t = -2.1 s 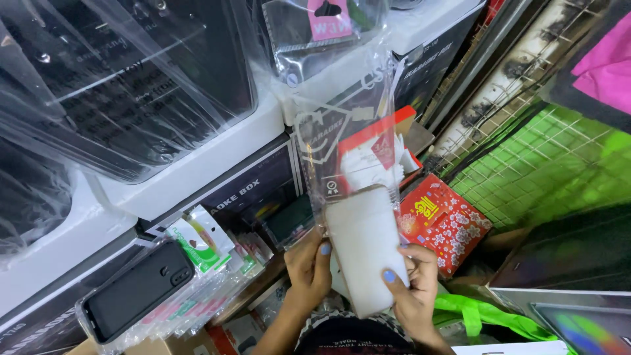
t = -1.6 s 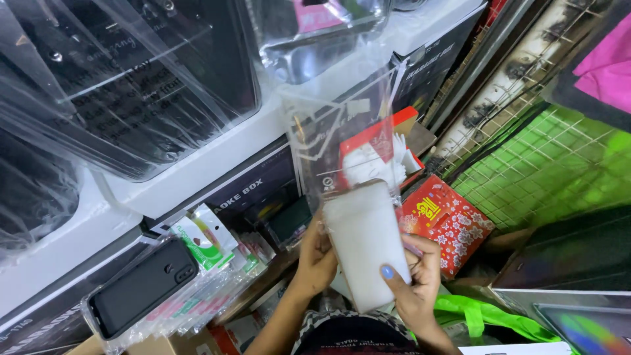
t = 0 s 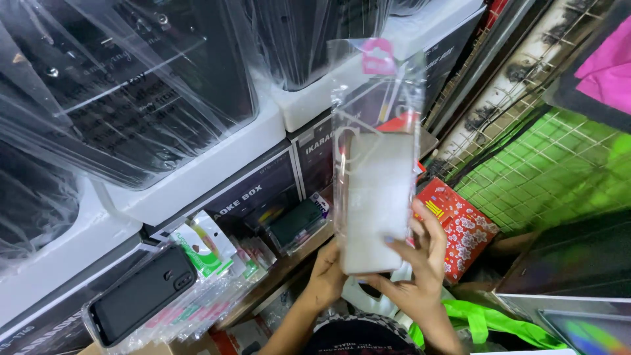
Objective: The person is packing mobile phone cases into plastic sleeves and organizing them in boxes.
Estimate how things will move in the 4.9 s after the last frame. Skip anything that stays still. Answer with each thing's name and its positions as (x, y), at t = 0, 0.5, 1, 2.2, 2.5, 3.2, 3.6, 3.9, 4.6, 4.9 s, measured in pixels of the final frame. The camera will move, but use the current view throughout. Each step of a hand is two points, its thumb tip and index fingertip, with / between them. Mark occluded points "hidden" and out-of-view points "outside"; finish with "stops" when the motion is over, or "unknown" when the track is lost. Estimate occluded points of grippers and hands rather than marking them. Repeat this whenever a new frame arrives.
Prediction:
clear phone case with white foam insert: (376, 202) (380, 205) (394, 203) (365, 204) (346, 207) (350, 181) (366, 187) (366, 189) (367, 186) (377, 191)
clear plastic sleeve with pink NEW tag: (377, 158) (389, 163) (407, 171) (368, 189) (346, 195) (348, 172) (362, 175) (362, 177) (364, 172) (377, 169)
left hand: (353, 256)/(366, 244) (345, 261)/(360, 247) (345, 265)/(359, 257) (297, 253)/(326, 199) (339, 222)/(343, 201) (342, 212)/(358, 197) (361, 222)/(372, 198) (362, 225)/(368, 197) (383, 245)/(355, 202) (381, 246)/(358, 203)
right hand: (358, 276)/(381, 237) (360, 273)/(403, 235) (370, 266)/(430, 222) (375, 267)/(411, 234) (356, 268)/(380, 229) (428, 281)/(417, 254) (409, 243)/(414, 237) (411, 233)/(417, 231) (410, 241)/(468, 221) (413, 242)/(426, 237)

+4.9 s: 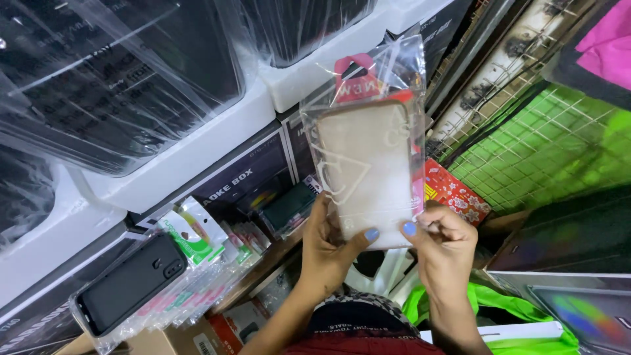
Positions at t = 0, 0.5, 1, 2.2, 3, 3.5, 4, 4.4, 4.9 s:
clear phone case with white foam insert: (368, 176) (360, 170) (371, 172) (397, 165) (401, 164) (383, 160) (329, 172) (235, 261) outside
clear plastic sleeve with pink NEW tag: (367, 153) (360, 148) (373, 152) (400, 144) (409, 144) (386, 138) (327, 152) (225, 246) outside
left hand: (373, 233)/(348, 189) (364, 227)/(338, 185) (368, 226)/(345, 187) (359, 224)/(357, 207) (353, 221)/(351, 210) (341, 217)/(342, 204) (279, 229)/(284, 195) (238, 291)/(237, 288) outside
right hand: (406, 227)/(419, 221) (428, 219)/(415, 206) (415, 224)/(410, 210) (408, 227)/(427, 183) (413, 222)/(427, 190) (414, 216)/(417, 209) (371, 216)/(374, 207) (305, 260)/(301, 261) outside

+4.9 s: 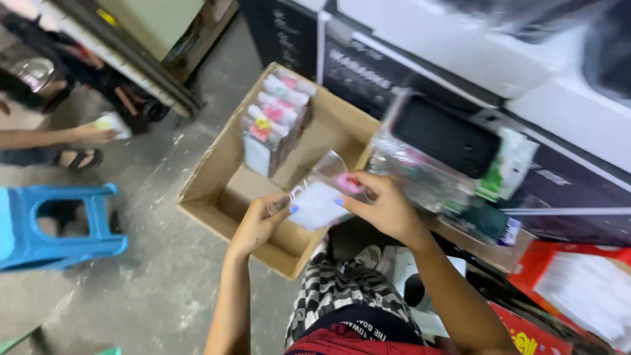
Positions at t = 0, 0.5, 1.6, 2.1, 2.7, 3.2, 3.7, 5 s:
clear phone case with white foam insert: (317, 202) (265, 171) (273, 136) (273, 136) (273, 136) hidden hidden hidden
clear plastic sleeve with pink NEW tag: (323, 195) (263, 167) (269, 131) (269, 131) (269, 131) hidden hidden hidden
dark green phone case: (485, 217) (485, 217) (485, 217) (485, 217) (485, 217) (497, 202) (496, 205) outside
white foam insert: hidden hidden hidden hidden (622, 315) outside outside outside
left hand: (295, 213)/(300, 202) (271, 176)/(258, 172) (463, 250)/(484, 223) (500, 234)/(520, 223) (473, 225)/(483, 215) (467, 213)/(479, 191) (461, 207)/(470, 203) (580, 250)/(577, 244)
right hand: (342, 202)/(340, 180) (268, 164)/(269, 154) (499, 260)/(500, 251) (621, 316)/(625, 312) (617, 322)/(628, 322) outside outside outside

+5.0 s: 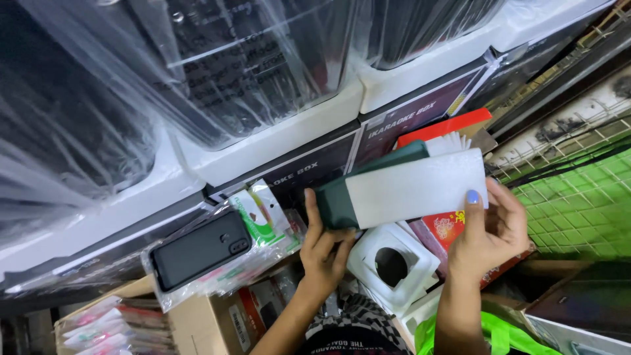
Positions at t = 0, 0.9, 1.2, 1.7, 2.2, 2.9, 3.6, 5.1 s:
dark green phone case: (371, 187) (395, 237) (404, 229) (394, 245) (375, 243) (386, 238) (376, 226) (494, 244)
white foam insert: (416, 188) (408, 216) (403, 227) (395, 248) (378, 251) (387, 249) (376, 229) (493, 244)
clear plastic sleeve with purple UKG header: (343, 195) (343, 195) (343, 195) (343, 195) (343, 195) (343, 195) hidden (338, 209)
left hand: (353, 231)/(346, 233) (292, 245)/(327, 200) (312, 231)/(340, 210) (333, 254)/(334, 239) (324, 264)/(318, 253) (344, 243)/(348, 218) (345, 221)/(350, 218) (328, 232)/(325, 211)
right hand: (474, 193)/(493, 183) (429, 224)/(492, 196) (424, 227)/(479, 201) (472, 240)/(490, 244) (442, 229)/(444, 194) (412, 220)/(422, 197) (401, 196)/(389, 190) (469, 269)/(499, 261)

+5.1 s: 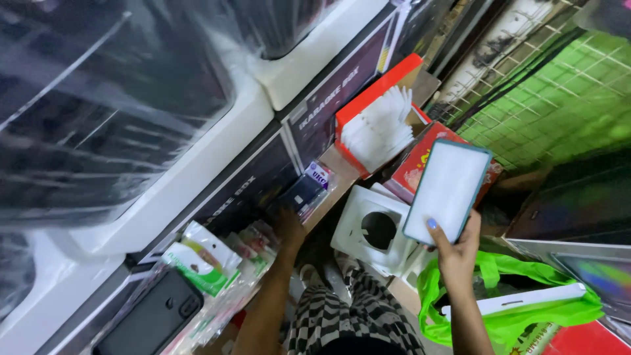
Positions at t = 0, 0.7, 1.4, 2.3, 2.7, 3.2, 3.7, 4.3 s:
dark green phone case: (448, 192) (429, 198) (316, 193) (309, 186) (309, 185) (308, 195) (307, 201) (309, 203)
white foam insert: (448, 192) (429, 198) (316, 193) (309, 186) (309, 185) (307, 195) (305, 201) hidden
clear plastic sleeve with purple UKG header: (304, 193) (293, 200) (327, 175) (339, 185) (357, 217) (333, 197) (323, 200) (301, 196)
left hand: (298, 220)/(289, 201) (283, 227)/(279, 214) (308, 242)/(299, 207) (293, 239)/(286, 232) (261, 241)/(262, 240) (312, 268)/(293, 209) (311, 247)/(294, 206) (309, 242)/(296, 216)
right hand: (431, 224)/(457, 207) (425, 220)/(453, 192) (318, 220)/(314, 213) (309, 225)/(309, 219) (310, 231)/(314, 224) (316, 239)/(313, 225) (318, 242)/(313, 228) (312, 235)/(316, 226)

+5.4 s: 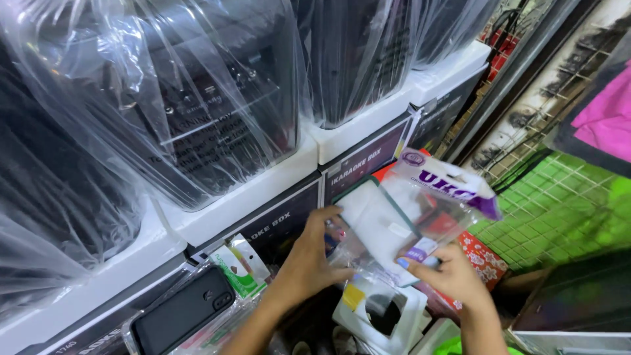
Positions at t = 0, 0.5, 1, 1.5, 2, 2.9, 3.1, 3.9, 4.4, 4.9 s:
dark green phone case: (380, 231) (444, 197) (413, 311) (418, 277) (402, 276) (391, 277) (392, 277) (376, 281) (380, 272) (388, 259)
white foam insert: (379, 232) (444, 198) (413, 311) (418, 277) (402, 276) (391, 277) (392, 277) (376, 283) (380, 272) (388, 259)
clear plastic sleeve with purple UKG header: (409, 217) (390, 172) (386, 143) (358, 132) (352, 125) (370, 120) (355, 132) (375, 136) (363, 147) (375, 178)
left hand: (353, 275)/(338, 209) (364, 253)/(366, 208) (377, 236)/(378, 204) (371, 258)/(382, 218) (356, 254)/(363, 208) (371, 248)/(383, 221) (369, 259)/(388, 249) (341, 282)/(357, 267) (368, 276)/(367, 261) (377, 285)/(385, 271)
right hand: (409, 262)/(406, 254) (447, 220)/(448, 202) (448, 331)/(428, 274) (441, 302)/(451, 256) (420, 301)/(435, 257) (405, 302)/(426, 260) (403, 300)/(424, 259) (391, 303)/(410, 267) (389, 296)/(430, 264) (403, 279)/(445, 261)

